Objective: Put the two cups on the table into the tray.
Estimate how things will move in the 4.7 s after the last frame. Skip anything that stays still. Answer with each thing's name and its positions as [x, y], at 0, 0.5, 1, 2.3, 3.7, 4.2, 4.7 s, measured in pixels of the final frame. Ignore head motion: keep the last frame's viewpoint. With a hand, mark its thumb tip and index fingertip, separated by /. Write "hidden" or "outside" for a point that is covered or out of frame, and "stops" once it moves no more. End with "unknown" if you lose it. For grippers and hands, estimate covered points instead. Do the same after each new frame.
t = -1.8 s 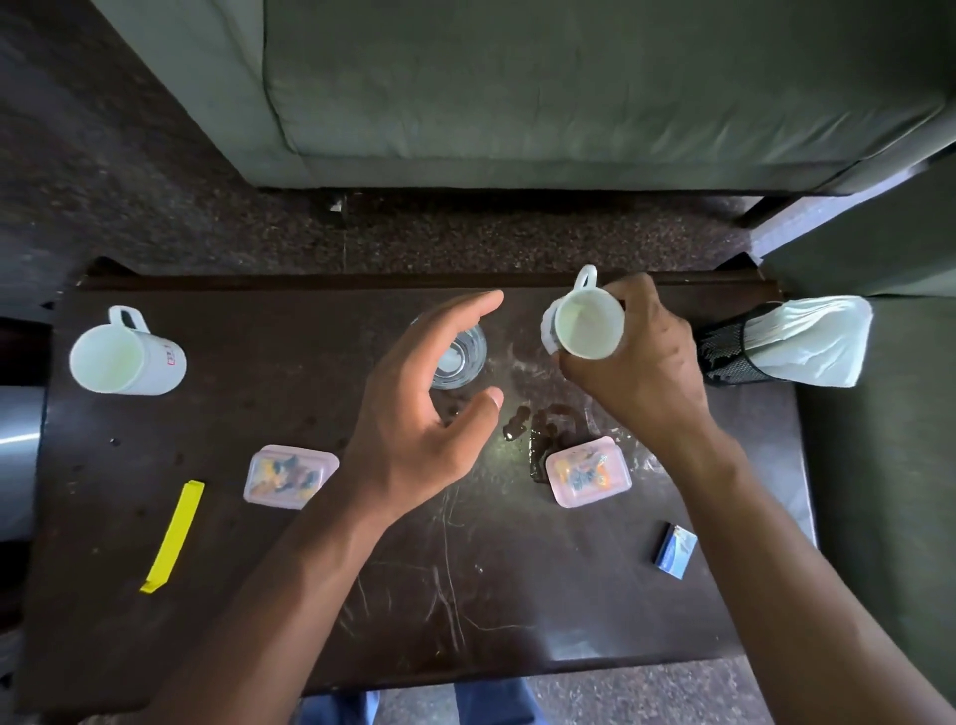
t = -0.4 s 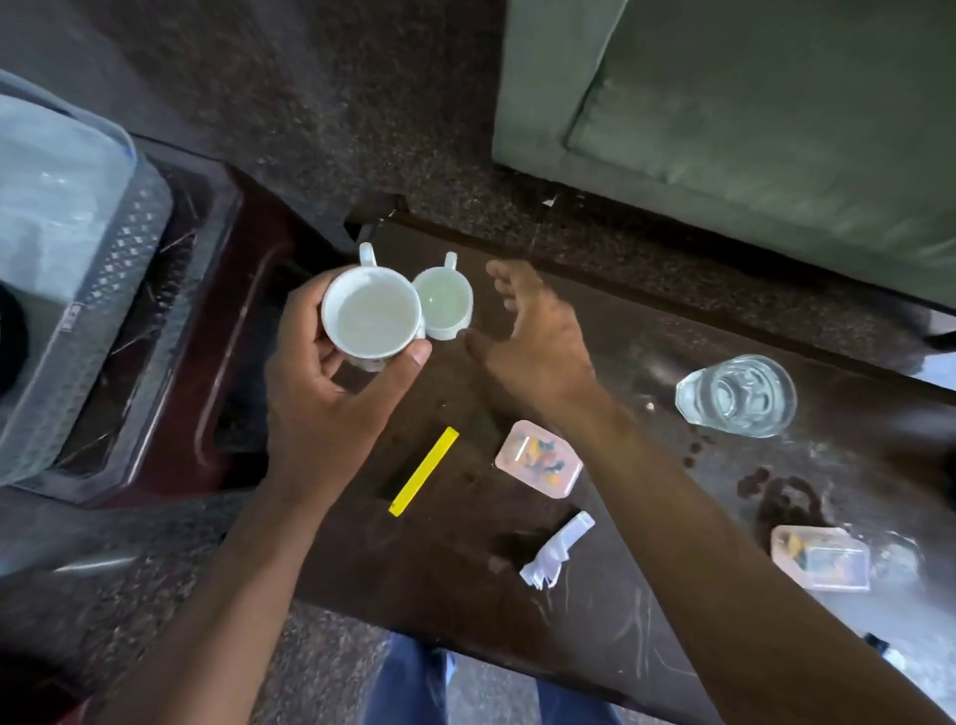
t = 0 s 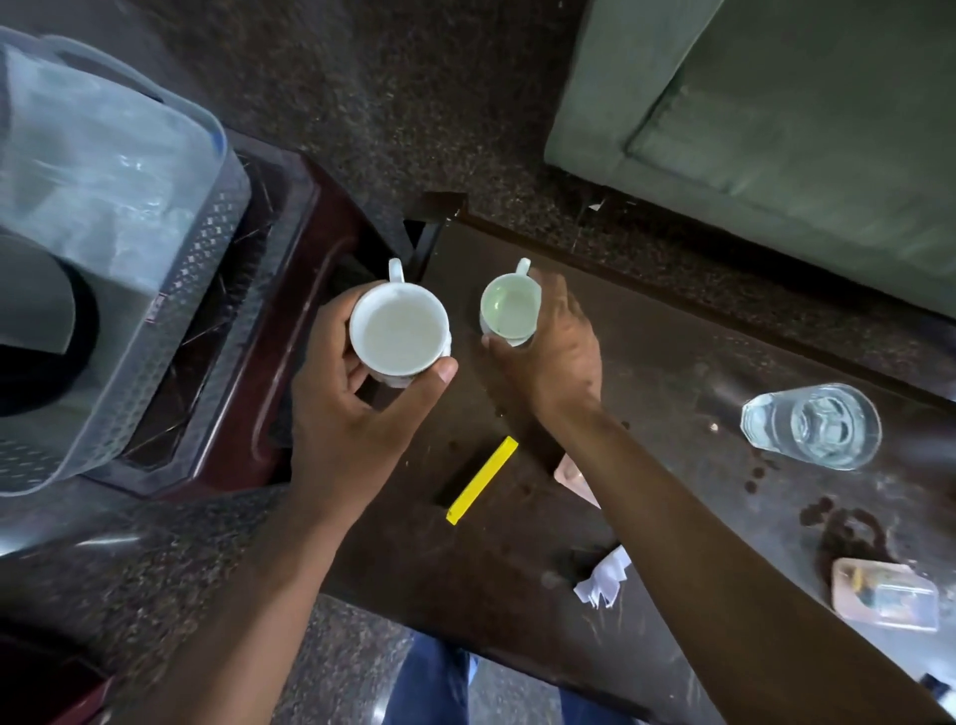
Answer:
white patterned cup: [400, 332] [285, 287] [64, 223] [62, 271] [86, 134] [104, 140] hidden
white mug with pale green inside: [509, 308] [488, 279] [151, 68] [18, 124] [7, 125] [7, 125] outside
left hand: [444, 358]/[384, 286] [333, 311]/[260, 245] [114, 226]/[29, 180] [99, 271]/[18, 248] [193, 259]/[95, 218] [188, 263]/[156, 241] [185, 268]/[174, 248]
right hand: [483, 338]/[531, 281] [456, 308]/[504, 245] [137, 138]/[150, 8] [41, 177]/[5, 66] [64, 169]/[86, 88] [116, 175]/[115, 89] [14, 164]/outside

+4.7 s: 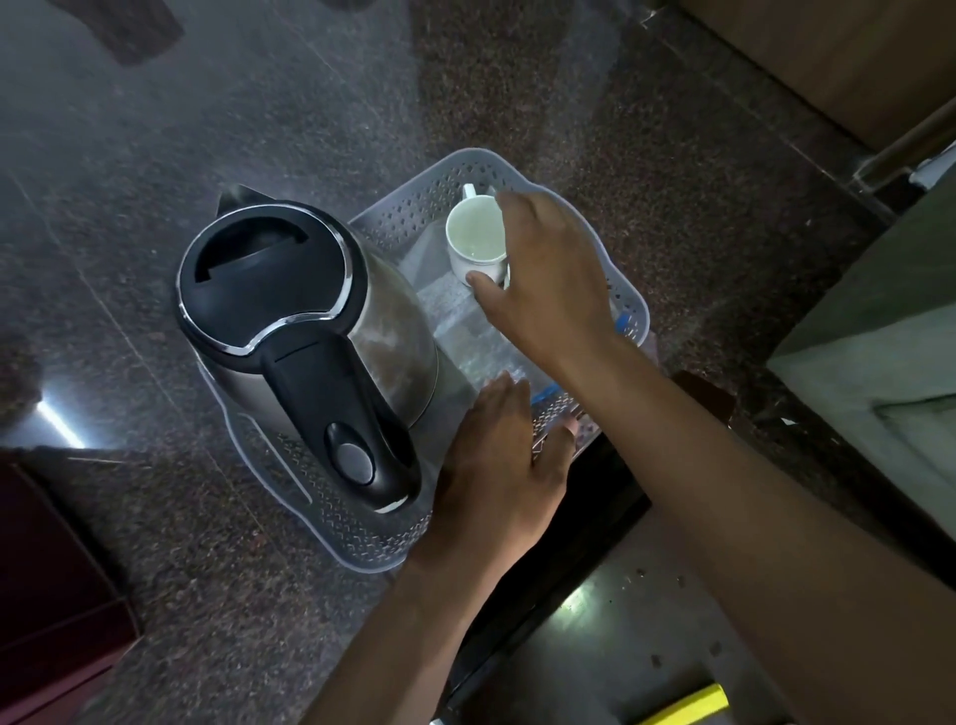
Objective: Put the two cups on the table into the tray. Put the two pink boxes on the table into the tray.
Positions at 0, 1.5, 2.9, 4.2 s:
left hand: [558, 414]/[527, 372] [643, 445]/[649, 401] outside outside
right hand: [472, 272]/[504, 194] [623, 331]/[665, 259] outside outside

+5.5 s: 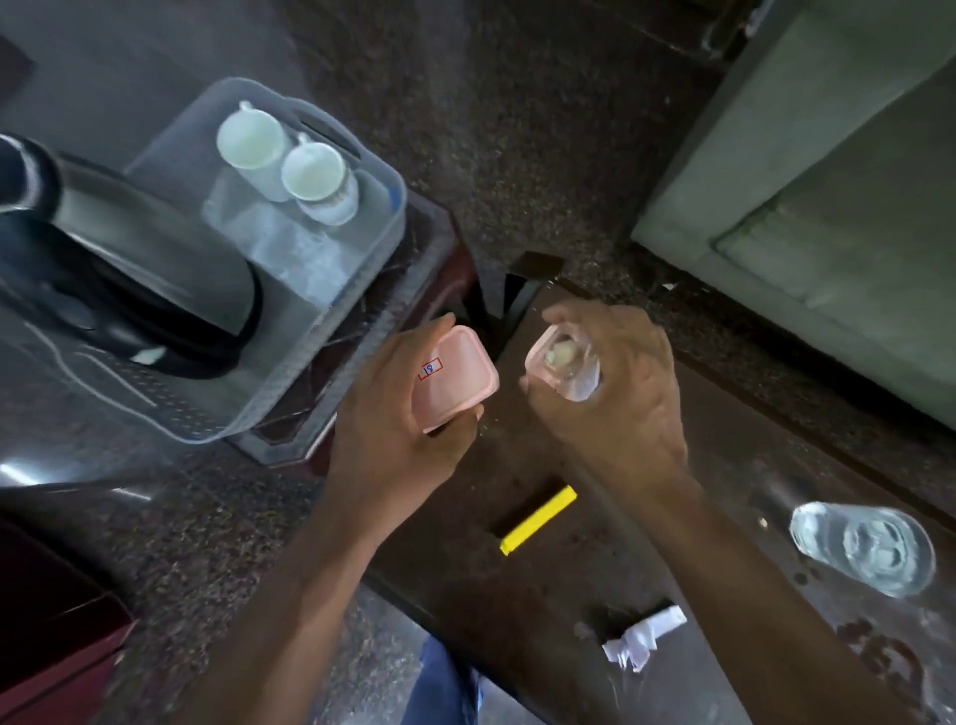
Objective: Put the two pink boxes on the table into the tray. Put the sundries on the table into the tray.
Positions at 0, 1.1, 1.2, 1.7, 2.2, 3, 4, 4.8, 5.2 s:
small box with pink lid: [451, 378] [300, 300] [300, 297] [302, 302] [301, 287] [293, 257] [262, 231] [272, 239] [272, 239]
small box with pink lid: [563, 362] [224, 197] [225, 200] [213, 195] stops
left hand: [465, 412]/[444, 322] [326, 329]/[281, 270] [326, 325]/[286, 275] [336, 308]/[293, 275] [332, 315]/[278, 255] [331, 313]/[250, 254] [324, 340]/[261, 280] [438, 381]/[422, 319] [700, 536]/[722, 493]
right hand: [531, 390]/[549, 324] [227, 224]/[243, 194] [222, 225]/[245, 204] [226, 226]/[233, 203] [228, 227]/[230, 204] [346, 277]/[316, 235] [284, 261]/[293, 235] [470, 320]/[470, 298] [740, 546]/[716, 523]

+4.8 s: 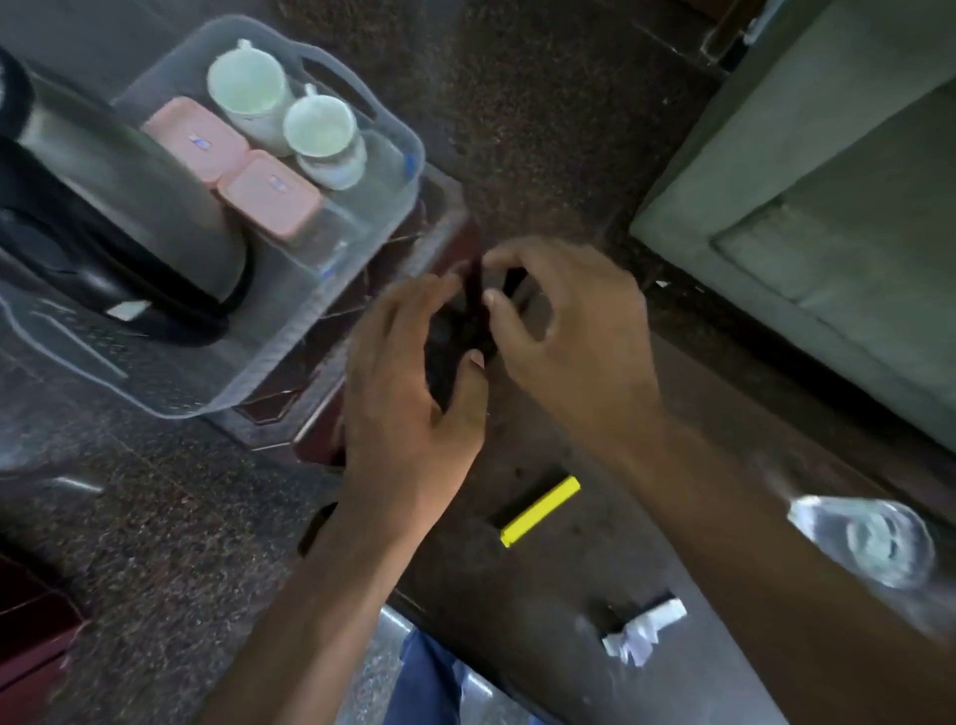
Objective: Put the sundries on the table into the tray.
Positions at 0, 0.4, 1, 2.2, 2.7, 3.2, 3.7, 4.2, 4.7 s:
small blue packet: hidden outside hidden outside [781, 663] [657, 575] [601, 554] [513, 453] [303, 254]
crumpled white paper strip: [644, 631] [644, 631] [644, 631] [644, 631] [644, 631] [636, 645] [621, 646] [569, 477] [377, 236]
left hand: [462, 359]/[447, 291] [730, 533]/[751, 489] [864, 711]/[878, 690] outside [692, 613]/[729, 615] [605, 552]/[626, 532] [566, 544]/[587, 520] [496, 445]/[513, 409] [317, 275]/[331, 233]
right hand: [502, 294]/[502, 270] [764, 545]/[737, 520] outside outside/[872, 707] [767, 686]/[756, 619] [687, 667]/[648, 620] [658, 628]/[634, 614] [621, 470]/[601, 465] [424, 207]/[403, 205]

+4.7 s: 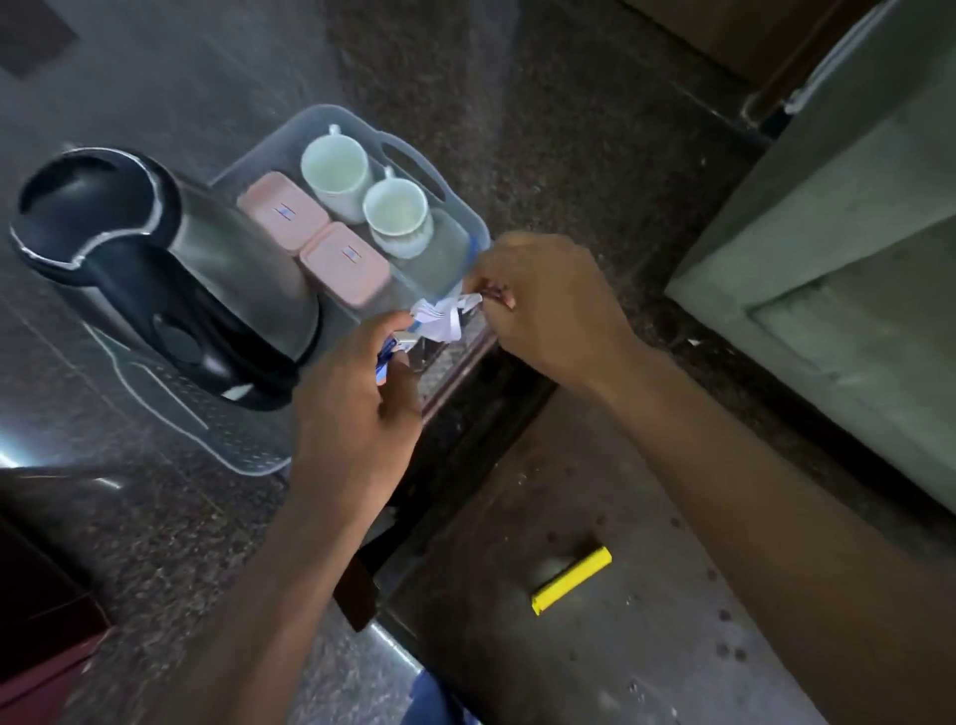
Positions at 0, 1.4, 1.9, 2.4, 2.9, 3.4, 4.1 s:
small blue packet: [393, 353] [382, 323] [395, 287] [422, 265] [419, 277] stops
crumpled white paper strip: [444, 315] [371, 301] [400, 302] [423, 292] [421, 304] [415, 314] [407, 327]
left hand: [393, 358]/[406, 316] [371, 340]/[342, 270] [386, 325]/[348, 264] [421, 303]/[414, 311] [420, 313]/[414, 342] [436, 370]/[425, 311] [527, 623]/[518, 553]
right hand: [493, 300]/[473, 294] [378, 302]/[372, 289] [419, 281]/[411, 268] [433, 246]/[434, 233] [440, 251]/[442, 230] [465, 293]/[463, 279] [590, 597]/[563, 566]

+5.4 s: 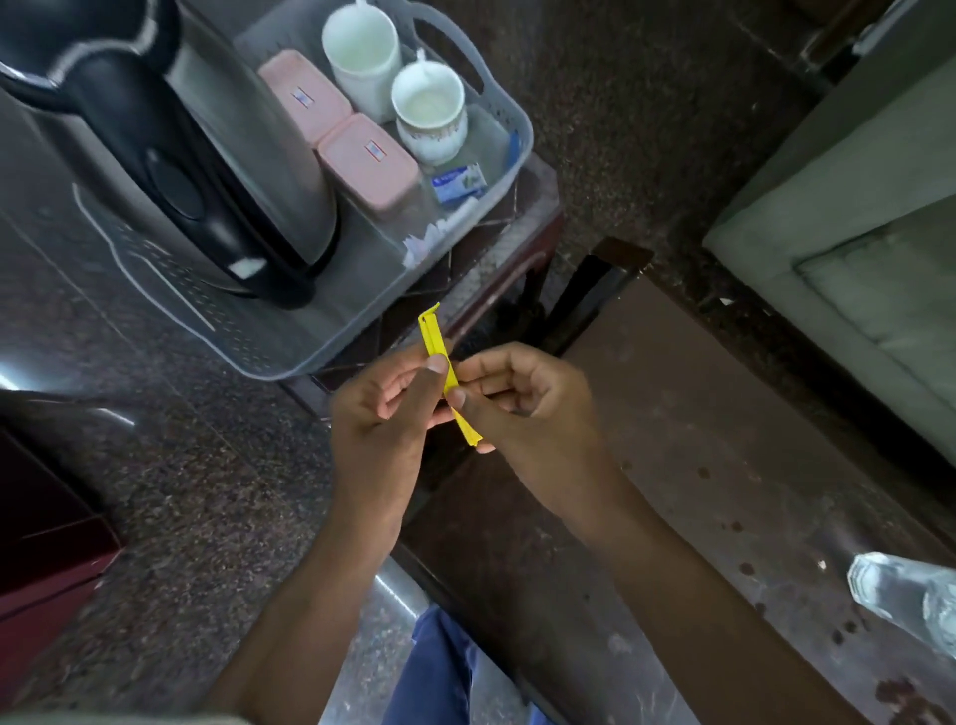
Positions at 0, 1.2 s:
yellow strip wrapper: [448, 375] [415, 204]
left hand: [442, 354]/[451, 355] [414, 209]/[399, 208]
right hand: [458, 393]/[459, 381] [462, 199]/[498, 108]

